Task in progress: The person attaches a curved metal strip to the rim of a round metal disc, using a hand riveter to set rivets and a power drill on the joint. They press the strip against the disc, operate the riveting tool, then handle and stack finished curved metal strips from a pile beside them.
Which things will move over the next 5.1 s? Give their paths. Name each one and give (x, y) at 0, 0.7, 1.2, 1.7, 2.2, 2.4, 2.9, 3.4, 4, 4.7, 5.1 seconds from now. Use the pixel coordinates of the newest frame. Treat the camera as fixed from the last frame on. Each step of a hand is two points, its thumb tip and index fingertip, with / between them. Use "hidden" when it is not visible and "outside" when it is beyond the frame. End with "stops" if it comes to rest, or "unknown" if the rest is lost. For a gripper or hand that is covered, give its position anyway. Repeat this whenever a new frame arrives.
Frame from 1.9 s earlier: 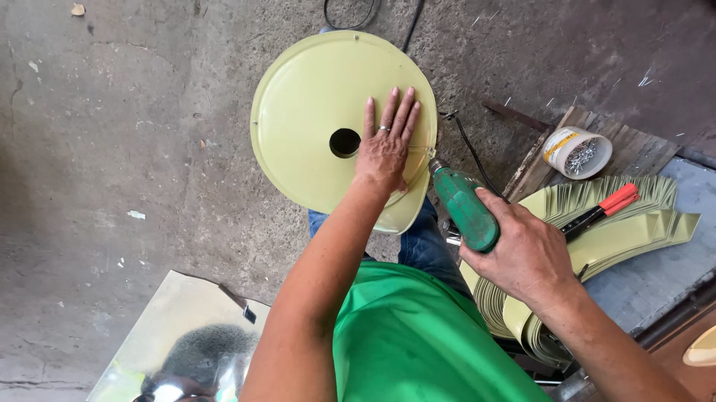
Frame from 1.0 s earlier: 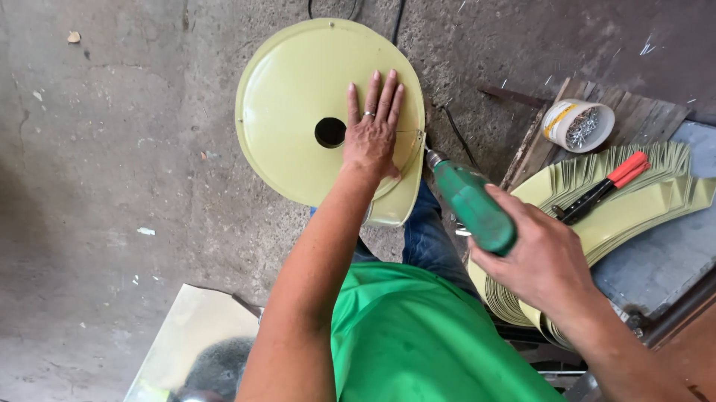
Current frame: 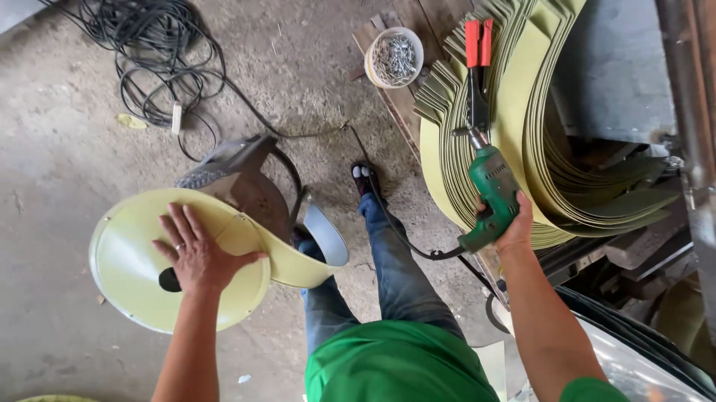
green power drill: (493, 190) (482, 179) (489, 194) stops
hand riveter with orange grips: (478, 84) (478, 84) (478, 84) (514, 52) (275, 223) (235, 261) (208, 276) (233, 267) (223, 251) (223, 241) (213, 242)
small silver rivet: hidden hidden hidden hidden hidden hidden hidden hidden hidden (350, 94) (223, 185)
left hand: (266, 257)/(180, 204) (264, 250)/(178, 198) (268, 257)/(184, 202) (270, 265)/(186, 212) (273, 270)/(216, 215) (273, 263)/(222, 217) (241, 241)/(244, 247) (239, 244)/(244, 246) (233, 251)/(235, 264) (239, 240)/(239, 247) (237, 245)/(239, 241)
right hand: (521, 190)/(492, 182) (509, 177)/(500, 191) (499, 136)/(509, 126) (512, 66)/(525, 53) (301, 208)/(317, 193) (277, 215)/(294, 211) (267, 237)/(253, 235) (239, 302)/(222, 296) (405, 85)/(405, 75) (359, 92)/(358, 86) (238, 164)/(239, 165)

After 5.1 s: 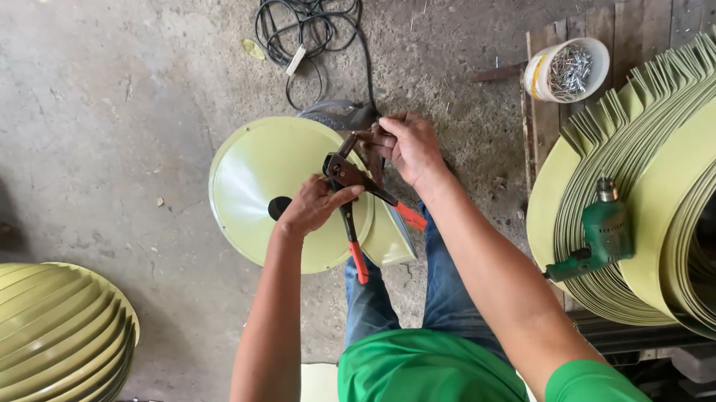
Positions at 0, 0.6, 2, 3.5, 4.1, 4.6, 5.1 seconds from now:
hand riveter with orange grips: (352, 182) (350, 181) (349, 194) (388, 237) (398, 240) (394, 241) (377, 234)
curved pale yellow metal strip: (388, 238) (388, 238) (388, 238) (388, 238) (388, 238) (384, 252) (396, 238)
small silver rivet: (364, 133) (366, 128) (341, 145) hidden hidden hidden hidden
left hand: (360, 193)/(351, 190) (359, 195)/(347, 190) (351, 207)/(351, 186) (357, 203)/(358, 196) (371, 206)/(358, 189) (366, 200)/(358, 188) (373, 201)/(364, 190)
right hand: (386, 118)/(387, 119) (375, 121)/(377, 120) (357, 214)/(344, 148) (376, 244)/(376, 188) (376, 218)/(369, 205) (385, 201)/(386, 198) (378, 202)/(384, 202)

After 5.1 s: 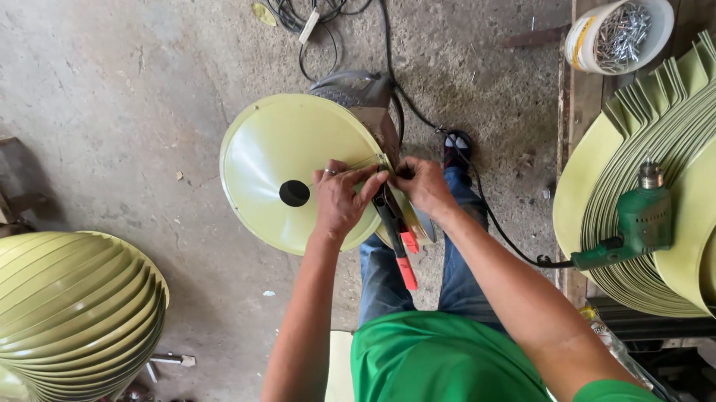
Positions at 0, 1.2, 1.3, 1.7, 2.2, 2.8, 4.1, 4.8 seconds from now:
hand riveter with orange grips: (390, 217) (398, 218) (399, 218) (407, 222) (404, 205) (407, 204) (395, 201) (406, 215)
round pale yellow metal disc: (301, 175) (307, 174) (307, 174) (307, 174) (295, 176) (291, 169) (284, 187) (286, 186)
curved pale yellow metal strip: (409, 220) (415, 220) (416, 220) (402, 231) (395, 231) stops
left hand: (386, 182)/(376, 170) (372, 171)/(382, 191) (370, 164)/(382, 186) (375, 165)/(381, 178) (358, 179)/(344, 170) (355, 189)/(326, 155) (365, 154)/(370, 172) (366, 156)/(374, 167)
right hand: (389, 181)/(395, 182) (395, 180)/(406, 183) (393, 180)/(407, 184) (405, 185)/(416, 174) (400, 226)/(416, 198) (404, 217)/(423, 205) (396, 216)/(420, 211) (409, 249)/(431, 213)

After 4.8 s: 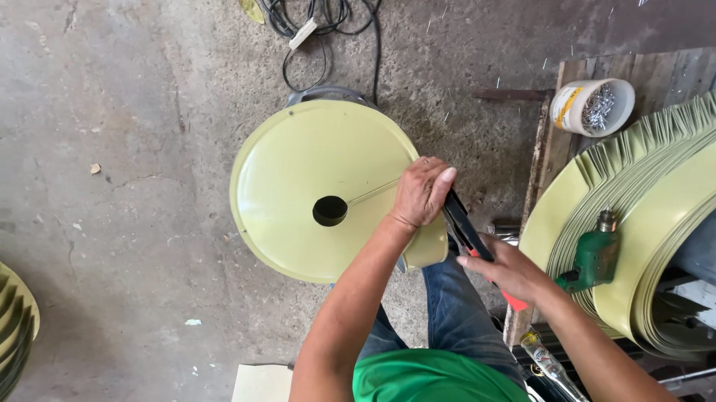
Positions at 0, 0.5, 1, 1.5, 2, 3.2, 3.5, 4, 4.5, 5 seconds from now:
hand riveter with orange grips: (467, 231) (462, 225) (458, 225) (464, 233) (493, 221) (459, 179) (463, 180) (455, 169) (452, 148) (474, 180)
round pale yellow metal disc: (327, 192) (326, 192) (324, 191) (328, 194) (336, 195) (342, 187) (340, 190) (328, 178) (319, 175) (329, 176)
curved pale yellow metal strip: (427, 247) (427, 247) (427, 247) (427, 247) (427, 247) (439, 254) (440, 263) (434, 254) (438, 244) (442, 240)
left hand: (449, 171)/(445, 183) (454, 176)/(447, 181) (452, 177)/(444, 182) (452, 178)/(443, 184) (411, 136)/(442, 136) (397, 254)/(405, 244) (400, 258)/(407, 248) (388, 246)/(394, 241) (389, 243)/(394, 240) (397, 243)/(402, 242)
right hand: (461, 264)/(469, 230) (463, 252)/(473, 245) (456, 252)/(466, 247) (459, 261)/(467, 249) (480, 242)/(487, 256) (434, 205)/(439, 203) (434, 205)/(440, 203) (422, 189)/(434, 192) (416, 181)/(436, 182) (457, 196)/(457, 210)

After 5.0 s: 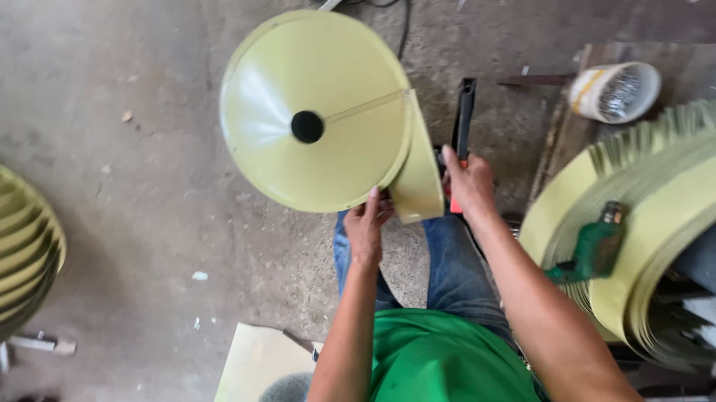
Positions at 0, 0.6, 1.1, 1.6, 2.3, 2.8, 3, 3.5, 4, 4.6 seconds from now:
hand riveter with orange grips: (462, 134) (520, 209) (551, 184) (574, 182) (532, 245) (494, 271) (491, 275) (505, 248) (612, 213) (621, 128)
round pale yellow metal disc: (314, 112) (310, 147) stops
small silver rivet: hidden hidden hidden hidden (640, 250) (594, 309) (580, 295) (551, 186) (644, 165) hidden
left hand: (375, 190)/(383, 193) (528, 228)/(515, 231) (542, 212)/(518, 212) (564, 203)/(545, 185) (515, 263)/(502, 236) (479, 285)/(463, 256) (474, 285)/(454, 268) (517, 317)/(487, 294) (583, 217)/(577, 204) (583, 136)/(593, 122)
right hand: (442, 148)/(443, 167) (519, 247)/(516, 263) (577, 88)/(584, 84) (644, 112)/(643, 120) (656, 254)/(651, 261) (603, 310)/(606, 316) (578, 298)/(586, 300) (477, 238)/(479, 213) (599, 207)/(577, 202) (598, 140)/(600, 147)

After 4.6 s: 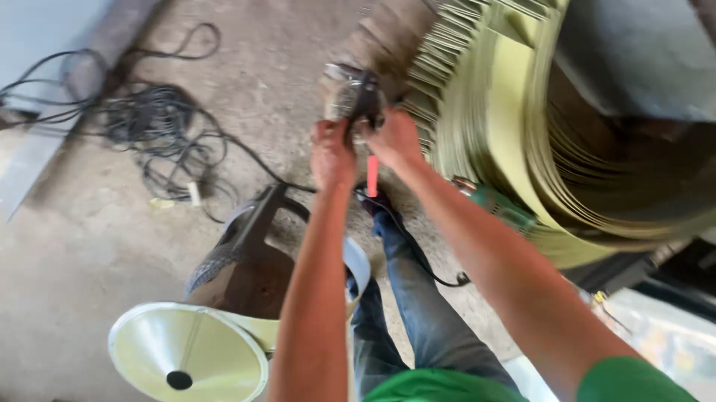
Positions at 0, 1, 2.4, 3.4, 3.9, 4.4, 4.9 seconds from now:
hand riveter with orange grips: (362, 106) (343, 119) stops
curved pale yellow metal strip: hidden (448, 167) outside (306, 318) (307, 323) (291, 329) (285, 339)
left hand: (350, 136)/(347, 120) (479, 229)/(477, 221) outside (253, 345)/(263, 330) (250, 347)/(262, 330) (249, 348)/(259, 331) (246, 348)/(254, 332)
right hand: (364, 127)/(381, 121) (500, 250)/(501, 246) outside (306, 318)/(298, 285) (308, 321)/(296, 287) (294, 327)/(275, 296) (271, 320)/(249, 291)

